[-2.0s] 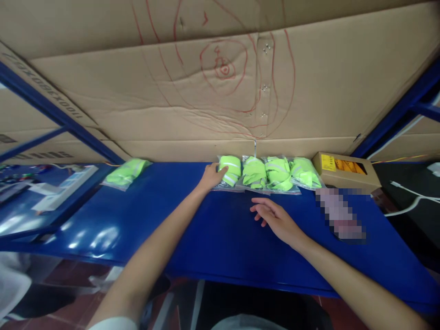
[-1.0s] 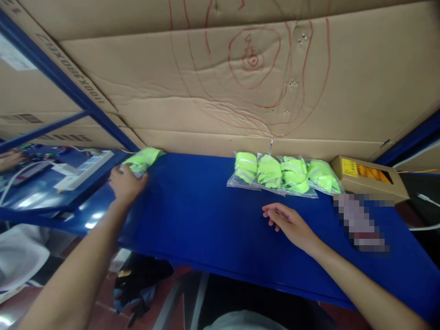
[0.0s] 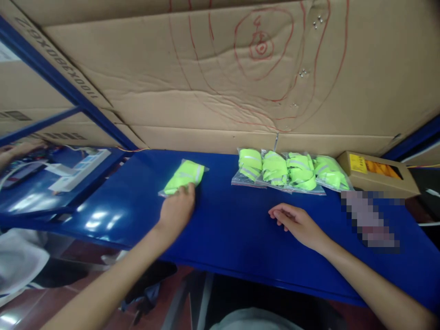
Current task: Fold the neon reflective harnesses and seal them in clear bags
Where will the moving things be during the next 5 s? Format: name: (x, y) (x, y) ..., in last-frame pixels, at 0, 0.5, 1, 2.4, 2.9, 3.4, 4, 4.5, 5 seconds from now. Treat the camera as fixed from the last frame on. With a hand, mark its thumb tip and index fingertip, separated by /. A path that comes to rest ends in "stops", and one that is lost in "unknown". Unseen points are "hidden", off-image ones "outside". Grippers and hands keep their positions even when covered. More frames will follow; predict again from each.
neon reflective harness: (185, 177) (259, 218) (256, 200) (272, 232) (275, 222) (275, 229) (274, 238) (277, 239) (280, 241)
clear zip bag: (184, 179) (260, 223) (260, 205) (267, 229) (271, 217) (271, 224) (269, 236) (274, 237) (276, 239)
left hand: (189, 197)/(190, 190) (286, 281)/(281, 252) (275, 237)/(280, 236) (264, 210)/(257, 210) (264, 201)/(263, 212) (269, 219)/(260, 223) (273, 237)/(263, 240) (275, 236)/(269, 239) (274, 243)/(269, 244)
right hand: (274, 211)/(269, 216) (275, 211)/(274, 215) (277, 210)/(274, 210) (275, 221)/(273, 210) (290, 215)/(279, 207) (288, 217)/(279, 211) (276, 247)/(280, 245) (275, 235)/(277, 237) (276, 235)/(280, 239)

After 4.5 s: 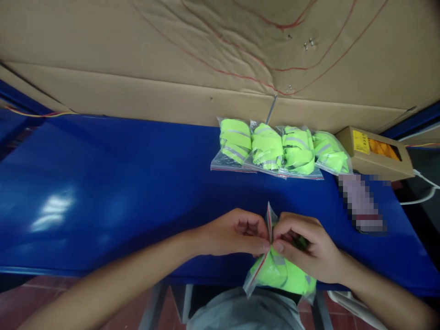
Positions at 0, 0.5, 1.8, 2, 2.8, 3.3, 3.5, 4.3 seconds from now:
neon reflective harness: (285, 269) (289, 270) (262, 211) (266, 229) (261, 212) (267, 205) (265, 197) (267, 192)
clear zip bag: (278, 262) (281, 264) (269, 229) (280, 244) (273, 226) (278, 209) (273, 200) (271, 192)
left hand: (277, 254)/(264, 248) (275, 263)/(265, 255) (267, 252)/(255, 255) (286, 289)/(280, 288) (265, 255)/(258, 259) (235, 198)/(236, 194) (232, 184)/(233, 178) (240, 192)/(226, 176)
right hand: (273, 245)/(276, 247) (275, 243)/(280, 248) (319, 299)/(296, 259) outside/(293, 273) (296, 243)/(314, 266) (300, 216)/(313, 225) (303, 205)/(305, 207) (304, 189)/(296, 174)

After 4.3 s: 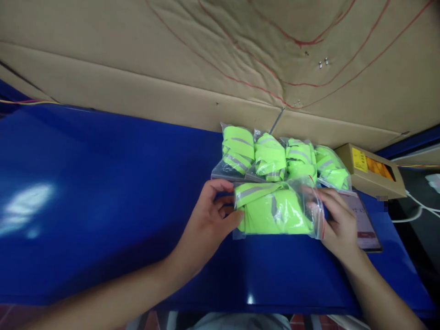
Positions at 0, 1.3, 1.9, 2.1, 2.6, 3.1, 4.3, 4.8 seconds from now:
neon reflective harness: (273, 209) (267, 213) (265, 214) (265, 215) (269, 214) (270, 216) (273, 212) (278, 209)
left hand: (246, 209)/(231, 189) (251, 204)/(244, 185) (254, 202)/(262, 198) (253, 201)/(261, 197) (253, 199)/(261, 196) (252, 198)/(260, 195) (251, 199)/(260, 192) (249, 197)/(257, 187)
right hand: (309, 207)/(302, 191) (294, 214)/(284, 194) (289, 222)/(284, 206) (290, 223)/(282, 202) (293, 224)/(284, 204) (291, 225)/(284, 208) (291, 228)/(288, 210) (297, 220)/(290, 195)

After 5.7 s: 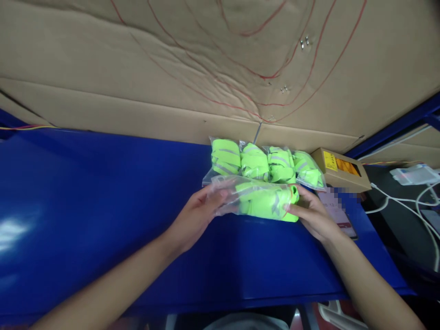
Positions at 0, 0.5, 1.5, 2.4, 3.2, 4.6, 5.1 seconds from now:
neon reflective harness: (268, 202) (266, 207) (272, 208) (272, 219) (276, 216) (278, 210) (255, 218)
clear zip bag: (249, 199) (244, 204) (140, 159) (149, 161) stops
left hand: (228, 190)/(235, 182) (234, 199)/(240, 189) (122, 148)/(107, 149) (244, 194)/(239, 202) (240, 232)/(243, 235) (247, 199)/(241, 198) (254, 218)/(264, 213)
right hand: (281, 209)/(281, 190) (270, 215)/(269, 192) (279, 213)/(280, 196) (276, 222)/(274, 202) (284, 212)/(281, 194) (282, 224)/(293, 210) (265, 242)/(255, 239)

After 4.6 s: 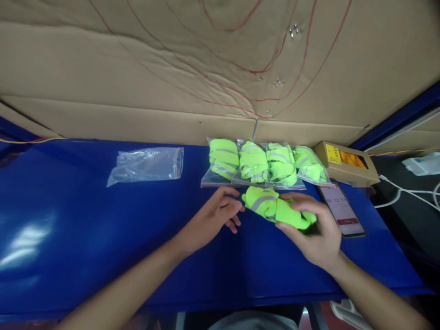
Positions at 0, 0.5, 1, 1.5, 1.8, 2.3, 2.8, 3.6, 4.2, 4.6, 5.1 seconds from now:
neon reflective harness: (275, 208) (252, 217) (256, 211) (266, 211) (264, 212) (254, 235) (264, 238) (264, 230) (259, 229) (255, 222) (251, 214)
left hand: (242, 199)/(239, 197) (251, 218)/(262, 212) (237, 203)/(252, 195) (230, 191)/(254, 199) (247, 209)/(247, 196) (247, 248)/(255, 211) (262, 230)/(255, 211) (251, 232)/(250, 200) (242, 204)/(241, 196) (244, 212)/(234, 189) (237, 203)/(231, 186)
right hand: (280, 222)/(290, 208) (264, 241)/(253, 239) (283, 219)/(283, 198) (309, 197)/(309, 193) (300, 201)/(305, 190) (261, 273)/(260, 200) (274, 232)/(262, 225) (269, 231)/(260, 204) (263, 230)/(258, 207) (271, 216)/(264, 205) (273, 212)/(268, 204)

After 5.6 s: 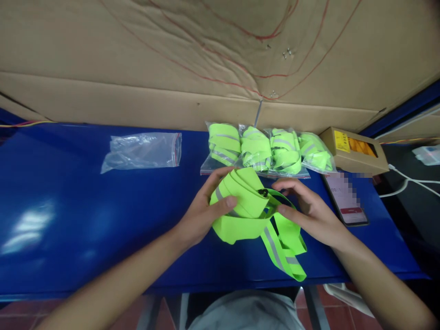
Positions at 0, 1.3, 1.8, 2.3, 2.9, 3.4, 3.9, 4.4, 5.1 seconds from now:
neon reflective harness: (255, 213) (264, 217) (262, 214) (255, 203) (249, 207) (253, 211) (262, 212) (253, 215) (270, 231)
left hand: (238, 197)/(235, 172) (247, 207)/(246, 196) (244, 196)/(241, 184) (234, 183)/(232, 173) (224, 171)/(231, 180) (246, 203)/(231, 166) (229, 189)/(243, 176) (228, 174)/(227, 192) (265, 237)/(243, 176)
right hand: (278, 207)/(274, 190) (273, 223)/(263, 196) (269, 222)/(253, 205) (266, 233)/(255, 234) (259, 248)/(252, 227) (261, 244)/(261, 242) (307, 207)/(299, 211) (273, 238)/(270, 235) (264, 224)/(272, 198)

